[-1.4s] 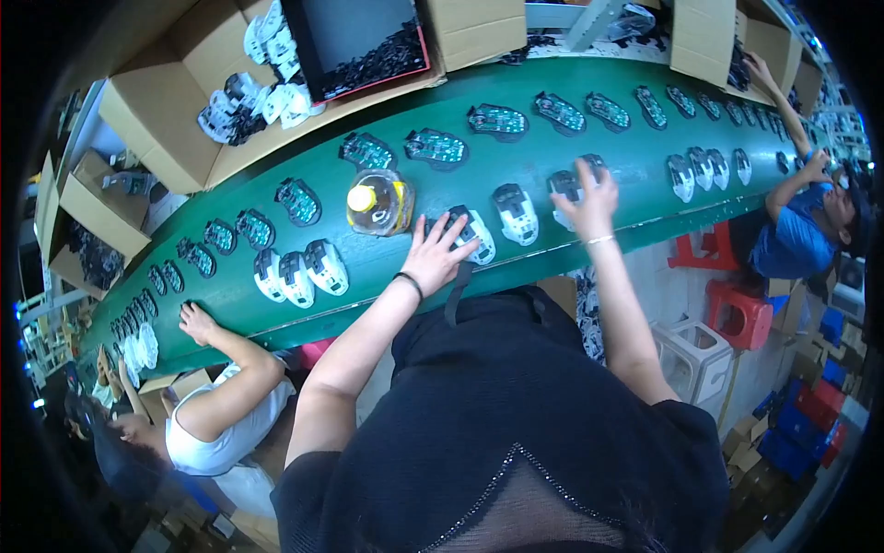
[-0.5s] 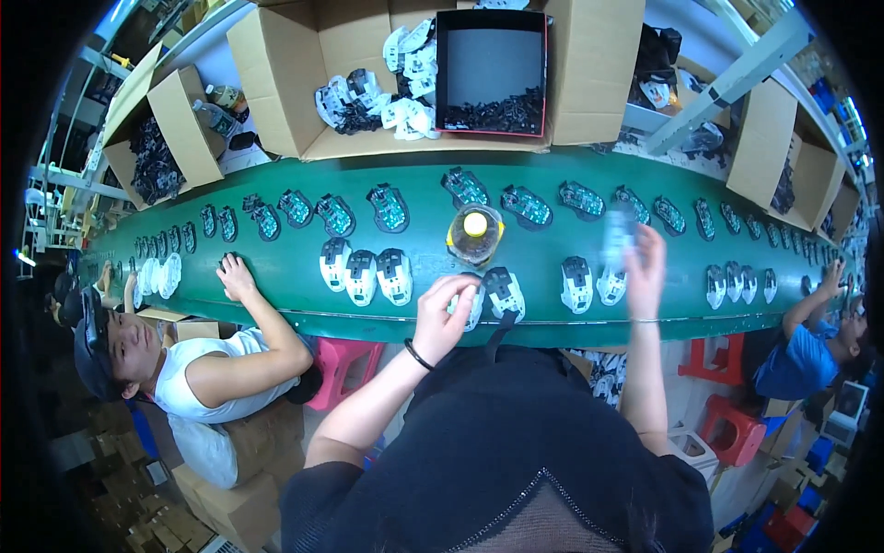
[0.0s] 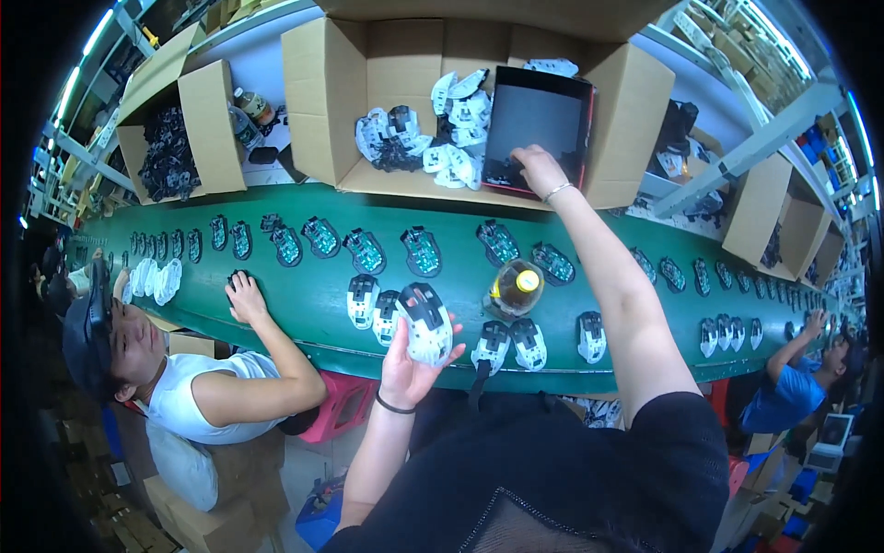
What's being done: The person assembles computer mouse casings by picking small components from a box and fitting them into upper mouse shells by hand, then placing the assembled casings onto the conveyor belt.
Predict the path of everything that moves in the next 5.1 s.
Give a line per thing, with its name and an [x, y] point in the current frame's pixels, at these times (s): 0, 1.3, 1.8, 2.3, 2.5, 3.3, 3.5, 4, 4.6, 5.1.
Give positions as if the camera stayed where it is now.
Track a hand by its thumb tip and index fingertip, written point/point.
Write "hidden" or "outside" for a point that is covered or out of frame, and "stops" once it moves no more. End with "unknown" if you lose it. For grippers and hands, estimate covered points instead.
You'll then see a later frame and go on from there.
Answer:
white and black mouse shell: [425, 324] [496, 293] [493, 296] [489, 294] [492, 294] [459, 295] [410, 294] [337, 319] [323, 292] [354, 260]
small black side-button piece: hidden [549, 289] [517, 292] [508, 288] [509, 290] [470, 289] [420, 288] hidden hidden hidden
small black plastic insert: hidden hidden hidden hidden hidden hidden hidden hidden [369, 134] [358, 260]
left hand: [394, 317]/[430, 300] [491, 292]/[483, 255] [509, 322]/[487, 254] [504, 321]/[482, 250] [503, 321]/[484, 254] [467, 319]/[454, 255] [423, 314]/[404, 260] [331, 311]/[329, 297] [308, 293]/[320, 273] [370, 288]/[337, 231]
right hand: [525, 167]/[516, 155] [553, 293]/[551, 286] [517, 304]/[522, 283] [513, 292]/[525, 281] [505, 296]/[522, 280] [467, 306]/[467, 261] [416, 306]/[413, 263] [391, 159]/[394, 159] [370, 140]/[370, 133] [367, 255]/[362, 246]

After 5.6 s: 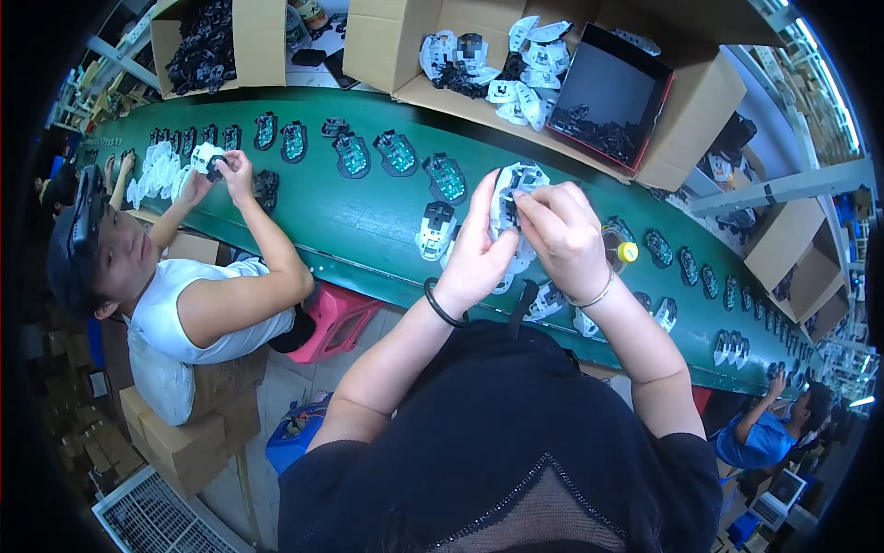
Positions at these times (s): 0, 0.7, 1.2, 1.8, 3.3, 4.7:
white and black mouse shell: [518, 210] [537, 236] [695, 297] [706, 331] stops
white and black mouse shell: [664, 314] [664, 314] [664, 314] [664, 314] [664, 314] [579, 337]
white and black mouse shell: [637, 316] [637, 316] [637, 316] [637, 316] [637, 316] [536, 273]
white and black mouse shell: [586, 321] [586, 321] [586, 321] [586, 321] [473, 256] [460, 261]
white and black mouse shell: [547, 301] [547, 301] [547, 301] [547, 301] [428, 235] [423, 246]
white and black mouse shell: [458, 249] [458, 249] [457, 250] [456, 250] [360, 227] [360, 227]
white and black mouse shell: [437, 229] [437, 229] [437, 229] [433, 228] [346, 190] [346, 190]
white and black mouse shell: [495, 257] [495, 257] [495, 257] [495, 257] [393, 216] [389, 217]
small black plastic insert: [510, 207] [531, 231] hidden hidden hidden hidden
left hand: [514, 232]/[500, 170] [526, 252]/[516, 192] [546, 262]/[546, 225] [466, 266]/[455, 229] [429, 246]/[424, 213] [538, 290]/[526, 263]
right hand: [528, 218]/[525, 199] [534, 245]/[545, 206] [692, 306]/[700, 288] [667, 324]/[674, 317] [478, 280]/[495, 257] [587, 348]/[602, 316]

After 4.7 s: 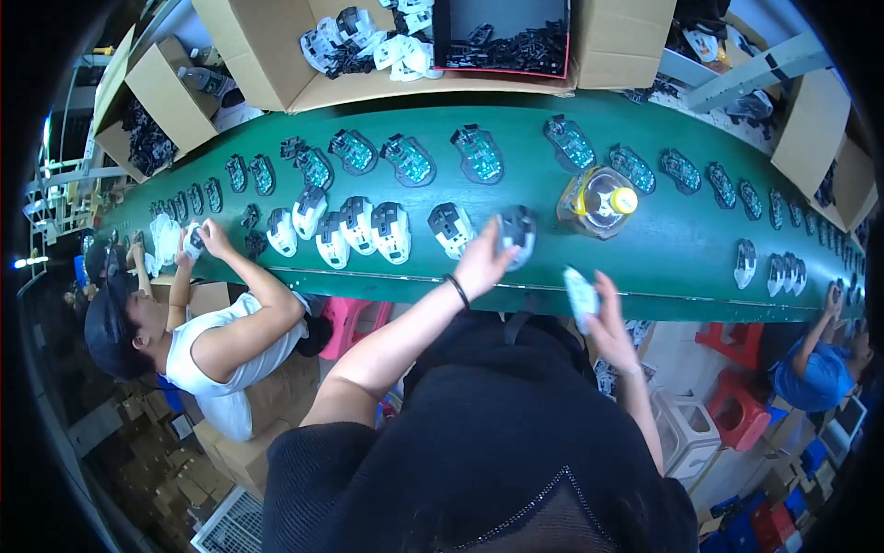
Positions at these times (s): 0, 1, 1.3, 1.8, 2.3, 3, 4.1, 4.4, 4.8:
white and black mouse shell: [580, 297] [329, 192] [340, 180] [336, 198] [335, 209] [331, 192] [308, 201] [292, 208] [293, 214]
white and black mouse shell: [515, 235] [432, 228] stops
small black side-button piece: hidden hidden [501, 26] [505, 27] [495, 25] hidden [306, 188] [323, 201] [321, 204]
left hand: [523, 253]/[505, 225] [328, 188]/[356, 174] [344, 181]/[365, 160] [333, 184]/[354, 167] [333, 193]/[353, 176] [330, 184]/[349, 166] [318, 201]/[324, 159] [321, 220]/[305, 163] [320, 225]/[302, 178]
right hand: [593, 308]/[605, 267] [505, 32]/[496, 29] [512, 25]/[514, 15] [509, 17]/[515, 10] [509, 21]/[509, 15] [478, 34]/[482, 32] [310, 189]/[304, 176] [315, 214]/[314, 159] [316, 219]/[312, 174]

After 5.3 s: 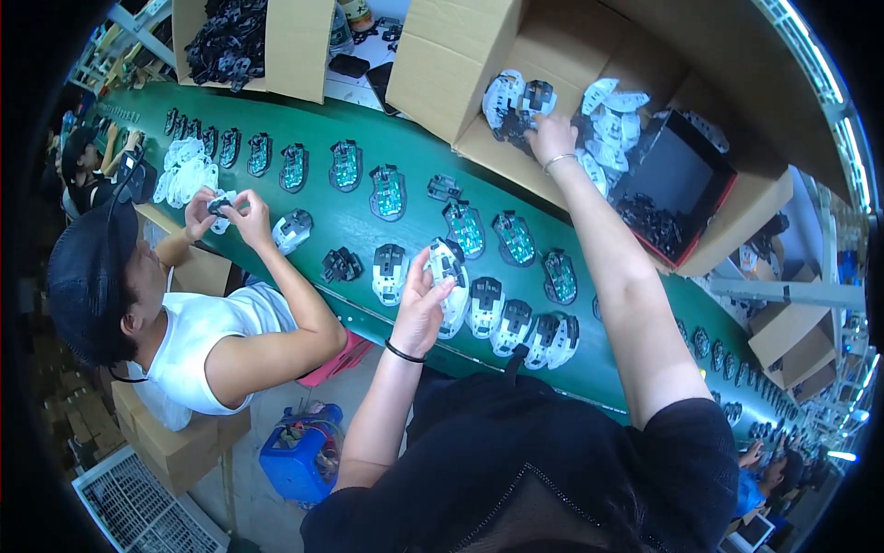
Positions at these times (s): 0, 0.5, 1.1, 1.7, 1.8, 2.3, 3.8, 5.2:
white and black mouse shell: [446, 276] [491, 264] [533, 333] [536, 347] [534, 344] [528, 339] [685, 402] hidden
white and black mouse shell: [511, 328] [511, 328] hidden hidden hidden hidden [517, 331] [498, 281]
small black plastic insert: hidden [538, 206] [526, 321] [528, 323] [529, 320] [521, 314] hidden hidden
left hand: [447, 278]/[434, 246] [479, 265]/[479, 221] [524, 340]/[525, 264] [524, 339]/[526, 271] [525, 339]/[527, 270] [517, 331]/[520, 264] [524, 326]/[531, 308] [477, 249]/[512, 254]
right hand: [534, 127]/[536, 124] [551, 206]/[542, 194] [538, 318]/[531, 308] [536, 326]/[536, 307] [536, 324]/[537, 305] [533, 322]/[536, 302] [672, 403]/[688, 399] [618, 178]/[617, 170]

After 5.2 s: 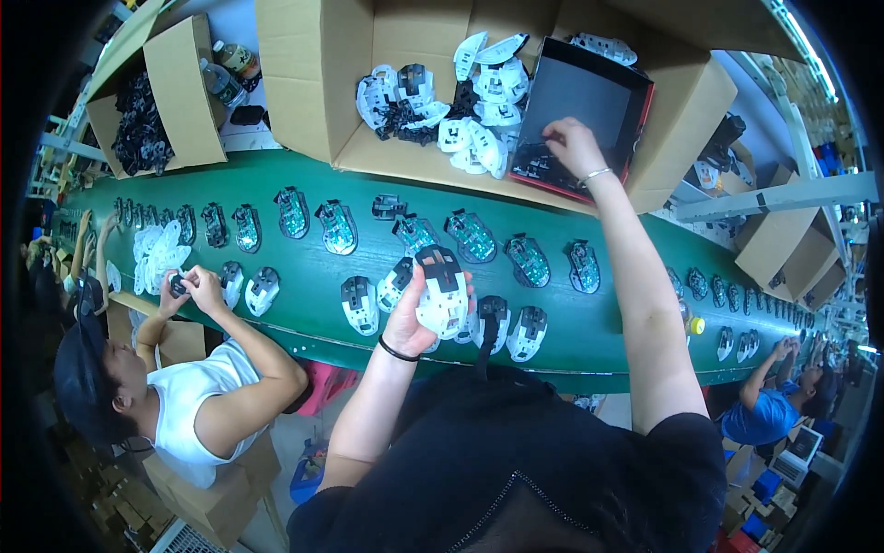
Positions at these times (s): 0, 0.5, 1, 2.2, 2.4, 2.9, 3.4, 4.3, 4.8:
white and black mouse shell: [441, 290] [434, 288] [413, 368] [344, 372] [301, 341] [287, 288] [393, 317] [501, 406] [473, 395]
small black side-button piece: hidden [546, 129] [464, 307] [403, 313] hidden hidden hidden hidden hidden
small black plastic insert: hidden hidden hidden hidden hidden [390, 106] [474, 249] [536, 323] [481, 333]
left hand: [412, 267]/[449, 259] [414, 261]/[447, 257] [460, 339]/[421, 249] [405, 347]/[368, 275] [354, 330]/[332, 278] [332, 278]/[333, 251] [419, 297]/[407, 246] [487, 338]/[495, 285] [477, 355]/[471, 280]
right hand: [550, 143]/[546, 135] [553, 133]/[554, 134] [471, 305]/[470, 282] [399, 329]/[393, 291] [380, 229]/[376, 220] [398, 110]/[391, 106] [482, 253]/[477, 236] [549, 325]/[552, 322] [499, 333]/[508, 331]

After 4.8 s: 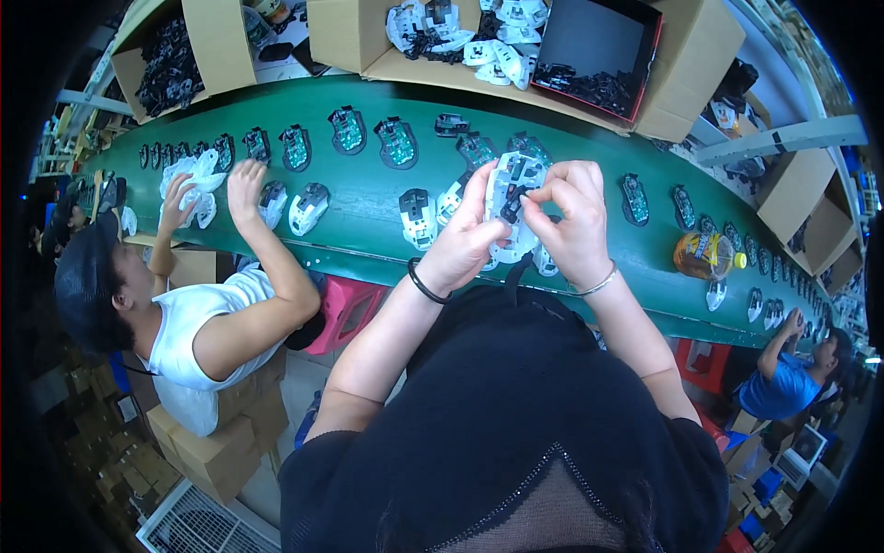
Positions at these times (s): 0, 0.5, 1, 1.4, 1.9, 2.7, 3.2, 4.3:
white and black mouse shell: [515, 205] [505, 200] [492, 193] [502, 193] [654, 256] [654, 264] stops
white and black mouse shell: hidden hidden hidden hidden [486, 246] [437, 188] [487, 20] [486, 106]
small black plastic insert: [512, 205] [504, 197] [492, 190] [504, 188] hidden hidden hidden hidden
left hand: [508, 230]/[502, 161] [499, 226]/[495, 159] [485, 215]/[479, 159] [494, 208]/[486, 150] [506, 233]/[513, 203] [431, 161]/[441, 150] [475, 6]/[464, 3] [460, 71]/[509, 64]
right hand: [531, 207]/[540, 202] [519, 205]/[523, 197] [525, 195]/[531, 171] [506, 206]/[515, 169] [644, 264]/[656, 251] [548, 70]/[543, 68] [567, 60]/[552, 46] [532, 99]/[533, 74]

